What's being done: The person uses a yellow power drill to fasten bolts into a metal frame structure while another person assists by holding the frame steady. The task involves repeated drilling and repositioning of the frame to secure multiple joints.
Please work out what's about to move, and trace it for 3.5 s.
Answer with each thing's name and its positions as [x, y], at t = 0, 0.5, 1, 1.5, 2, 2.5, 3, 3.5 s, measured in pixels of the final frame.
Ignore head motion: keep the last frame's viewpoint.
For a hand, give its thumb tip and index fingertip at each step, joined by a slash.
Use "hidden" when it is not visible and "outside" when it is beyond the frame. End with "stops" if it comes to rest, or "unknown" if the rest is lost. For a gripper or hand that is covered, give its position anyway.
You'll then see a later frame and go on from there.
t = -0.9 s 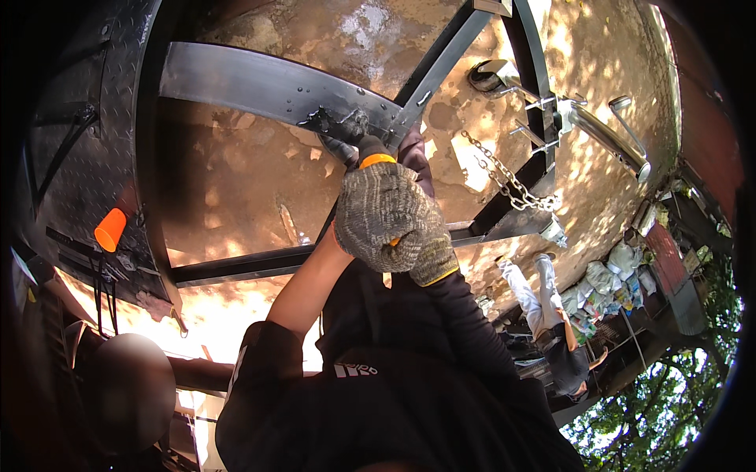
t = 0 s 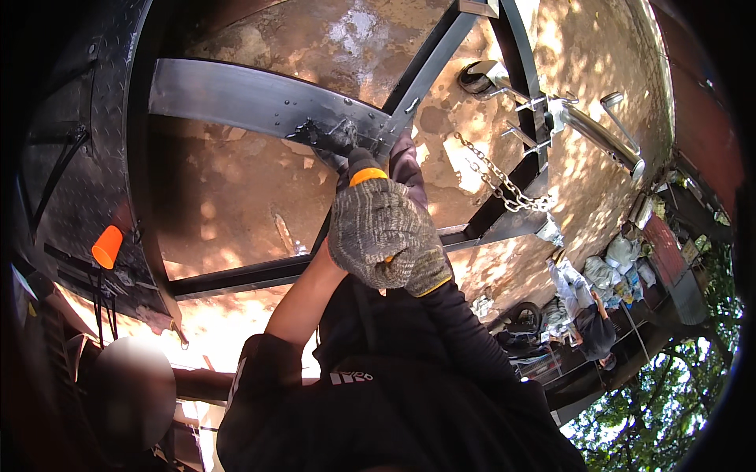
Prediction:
left hand: [357, 199]/[388, 188] [367, 201]/[388, 182] [357, 186]/[386, 185] [356, 192]/[381, 184] [383, 203]/[396, 189] [370, 188]/[399, 177] [359, 166]/[394, 171] [366, 173]/[394, 177]
right hand: [377, 261]/[386, 218] [377, 240]/[385, 206] [382, 228]/[386, 197] [380, 226]/[383, 196] [375, 235]/[383, 201] [382, 249]/[393, 210] [382, 248]/[392, 210] [405, 223]/[400, 203]

